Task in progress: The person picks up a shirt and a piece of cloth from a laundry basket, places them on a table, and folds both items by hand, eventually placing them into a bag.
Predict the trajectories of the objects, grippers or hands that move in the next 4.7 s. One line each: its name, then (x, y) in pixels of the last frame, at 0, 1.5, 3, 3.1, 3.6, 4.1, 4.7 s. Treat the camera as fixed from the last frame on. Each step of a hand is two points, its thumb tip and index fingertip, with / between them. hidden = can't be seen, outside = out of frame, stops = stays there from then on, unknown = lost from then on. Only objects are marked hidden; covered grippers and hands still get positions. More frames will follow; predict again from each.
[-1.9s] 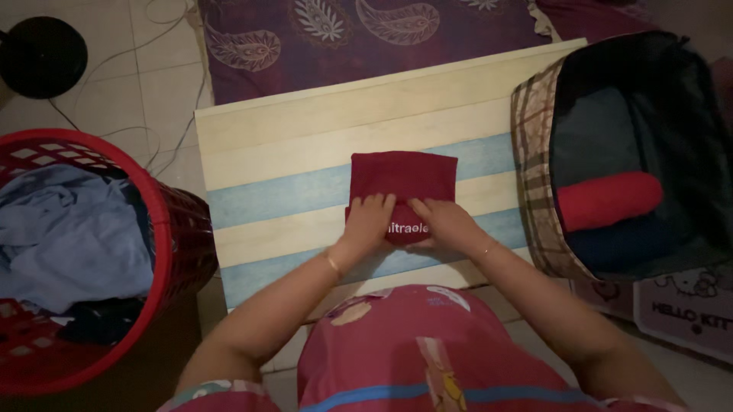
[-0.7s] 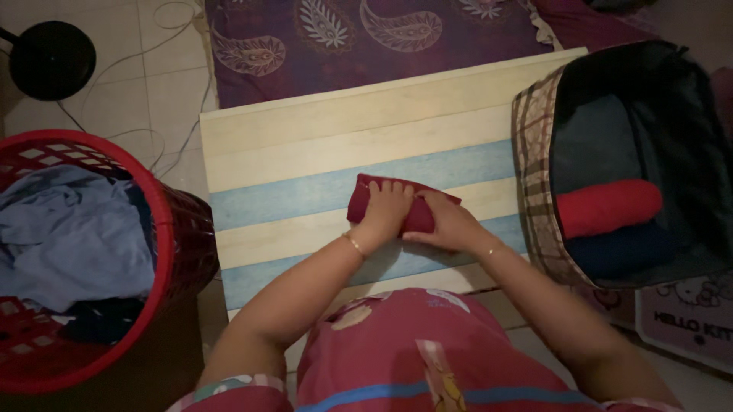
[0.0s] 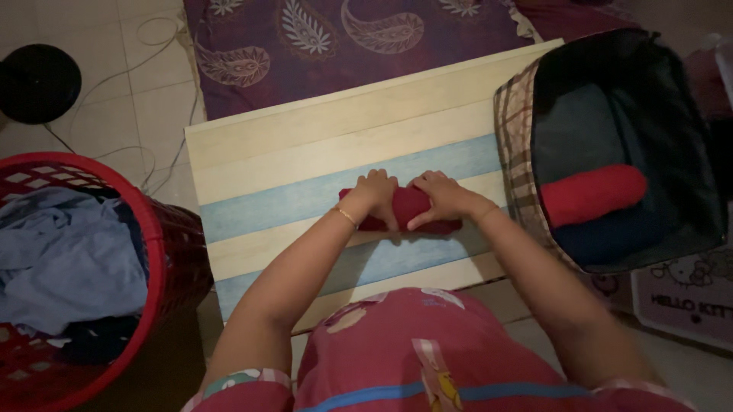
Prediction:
maroon shirt: (403, 208) (558, 137) (554, 134) (555, 132) (562, 133) stops
left hand: (393, 236)/(391, 190) (561, 166)/(560, 120) (544, 161)/(532, 117) (547, 158)/(524, 121) (541, 152)/(528, 120) (521, 182)/(528, 171) (388, 192)/(386, 189)
right hand: (411, 230)/(409, 189) (572, 159)/(549, 130) (545, 120)/(545, 122) (538, 119)/(551, 112) (544, 118)/(559, 115) (531, 125)/(560, 103) (496, 104)/(498, 106)

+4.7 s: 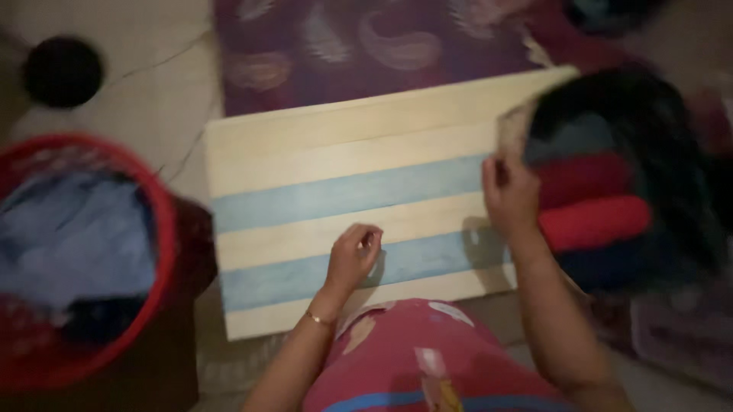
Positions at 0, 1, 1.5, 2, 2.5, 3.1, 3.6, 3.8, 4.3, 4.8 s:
maroon shirt: (578, 179) (578, 179) (578, 179) (578, 179) (578, 179) (578, 179) (578, 179) (578, 179) (538, 185) (526, 159)
plaid fabric bag: (607, 181) (607, 181) (607, 181) (607, 181) (607, 181) (607, 181) (607, 181) (607, 181) (607, 181) (572, 191)
light blue shirt with navy panels: (76, 240) (95, 208) (173, 183) (357, 120) (448, 181) (394, 205) (383, 219) (385, 223) (373, 195) (373, 195)
left hand: (379, 237)/(378, 234) (161, 230)/(157, 229) (223, 242)/(162, 227) (172, 251)/(149, 243) (289, 217)/(268, 186) (341, 199)/(324, 179) (343, 225)/(336, 184) (323, 234)/(327, 199) (383, 215)/(360, 170) (482, 220)/(492, 213)
right hand: (487, 161)/(489, 161) (178, 242)/(159, 225) (223, 218)/(201, 180) (366, 109)/(397, 62) (570, 136)/(572, 99) (396, 162)/(401, 151) (361, 226)/(372, 233) (444, 206)/(438, 186) (550, 194)/(534, 160) (523, 174)/(534, 151)

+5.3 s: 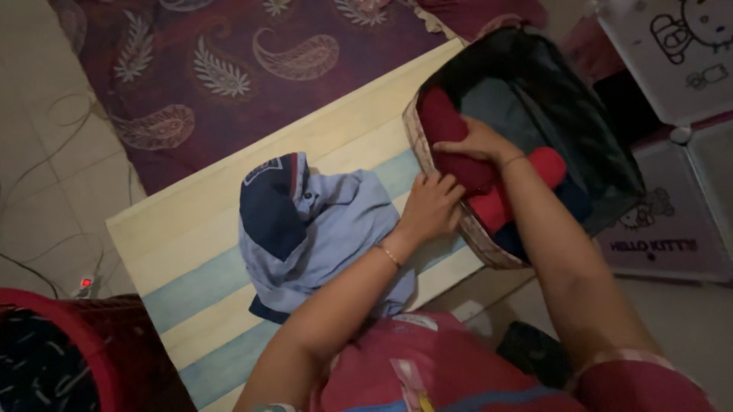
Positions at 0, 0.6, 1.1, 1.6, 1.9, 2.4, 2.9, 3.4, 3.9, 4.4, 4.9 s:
maroon shirt: (454, 137) (448, 142) (442, 142) (444, 139) (445, 142) (438, 140) (436, 142) (434, 151) (436, 150) (437, 149) (435, 142)
bright red rolled garment: (521, 185) (512, 197) (513, 198) (529, 150) (551, 119) (475, 114) (473, 124) (476, 127) (476, 132) (478, 129) (474, 121)
navy rolled garment: (564, 208) (564, 208) (564, 208) (564, 208) (564, 208) (564, 208) (564, 208) (537, 229) (537, 199) (519, 74) (489, 82)
left hand: (457, 211)/(461, 191) (491, 184)/(492, 147) (476, 206)/(469, 159) (479, 201)/(473, 156) (481, 205)/(473, 155) (475, 204)/(471, 149) (496, 206)/(499, 130) (494, 205)/(491, 126) (491, 198)/(486, 123) (493, 202)/(487, 124) (493, 198)/(483, 118)
right hand: (437, 149)/(442, 127) (534, 212)/(504, 169) (547, 211)/(516, 184) (535, 158)/(529, 144) (561, 121)/(560, 119) (469, 137)/(507, 109) (481, 138)/(481, 118) (566, 257)/(532, 214) (561, 234)/(550, 188) (512, 112)/(557, 78) (479, 105)/(499, 82)

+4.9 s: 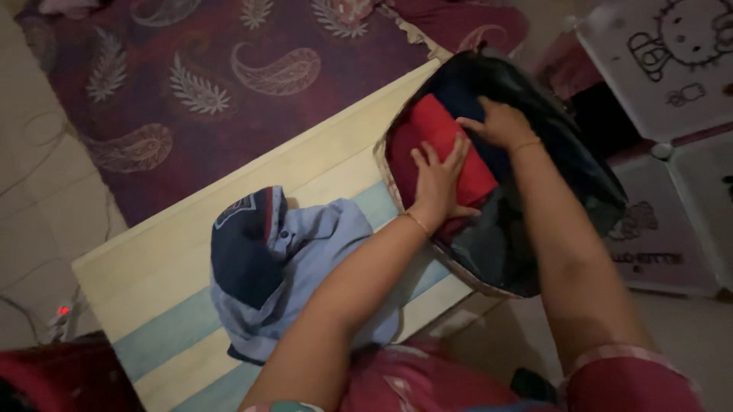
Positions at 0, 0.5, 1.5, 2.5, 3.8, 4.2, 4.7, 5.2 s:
maroon shirt: (412, 172) (433, 172) stops
bright red rolled garment: (454, 147) (460, 144) (450, 131) (467, 118) stops
navy rolled garment: (470, 103) (493, 111) stops
plaid fabric bag: (498, 172) (510, 170) (494, 161) (494, 156) (488, 195) stops
light blue shirt with navy panels: (295, 269) (295, 269) (295, 269) (295, 269) (253, 354) (260, 337) (244, 350) outside
left hand: (476, 219)/(465, 139) (398, 138)/(388, 115) (406, 178)/(389, 168) (464, 192)/(408, 168) (255, 275)/(186, 278) (251, 301)/(242, 289) (235, 297)/(226, 322) (69, 342)/(50, 354)
right hand: (461, 123)/(482, 99) (477, 227)/(496, 143) (464, 196)/(478, 135) (552, 119)/(579, 79) (330, 261)/(326, 241) (336, 273)/(363, 264) (294, 203)/(306, 202) (445, 103)/(418, 99)

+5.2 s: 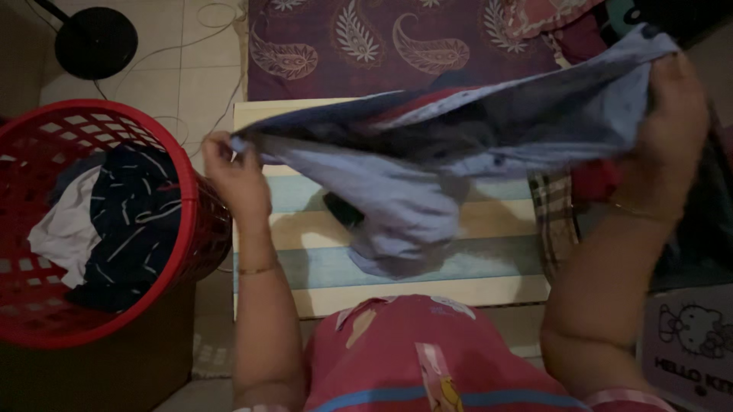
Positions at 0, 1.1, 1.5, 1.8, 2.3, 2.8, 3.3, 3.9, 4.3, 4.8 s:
light blue shirt with navy panels: (418, 166) (414, 195) (422, 188) (414, 199) (410, 205) stops
left hand: (253, 140)/(240, 140) (449, 132)/(448, 115) (388, 124)/(401, 112) (417, 161)/(400, 131) (405, 179)/(410, 168) (404, 166)/(411, 163) (398, 158)/(412, 156) (410, 168)/(418, 153) (397, 160)/(416, 154) (405, 165)/(415, 164)
right hand: (673, 66)/(648, 56) (537, 128)/(540, 115) (527, 153)/(534, 123) (523, 136)/(512, 125) (502, 157)/(483, 152) (474, 166)/(460, 163) (458, 165)/(448, 160) (462, 162)/(455, 150) (432, 192)/(439, 156) (448, 172)/(438, 162)

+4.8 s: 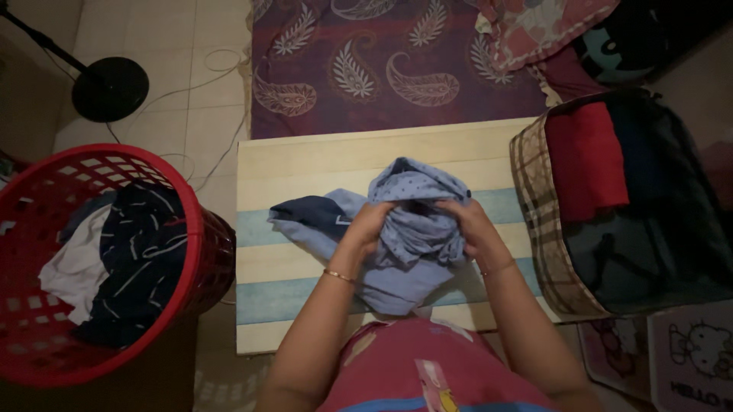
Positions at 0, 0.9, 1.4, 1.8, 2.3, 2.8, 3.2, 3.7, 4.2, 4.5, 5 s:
left hand: (399, 197)/(409, 194) (394, 201)/(411, 201) (390, 204)/(408, 200) (398, 207)/(415, 211) (398, 208)/(415, 209) (405, 216)/(420, 222) (410, 228)/(422, 227) (409, 222)/(407, 199) (351, 190)/(357, 178) (384, 198)/(393, 183) (370, 192)/(362, 194)
right hand: (440, 203)/(430, 193) (435, 207)/(430, 196) (426, 224)/(424, 199) (444, 209)/(423, 202) (434, 233)/(422, 218) (445, 190)/(429, 197) (463, 195)/(451, 208) (491, 175)/(498, 173) (586, 145)/(615, 128) (425, 204)/(419, 183) (511, 161)/(530, 133)

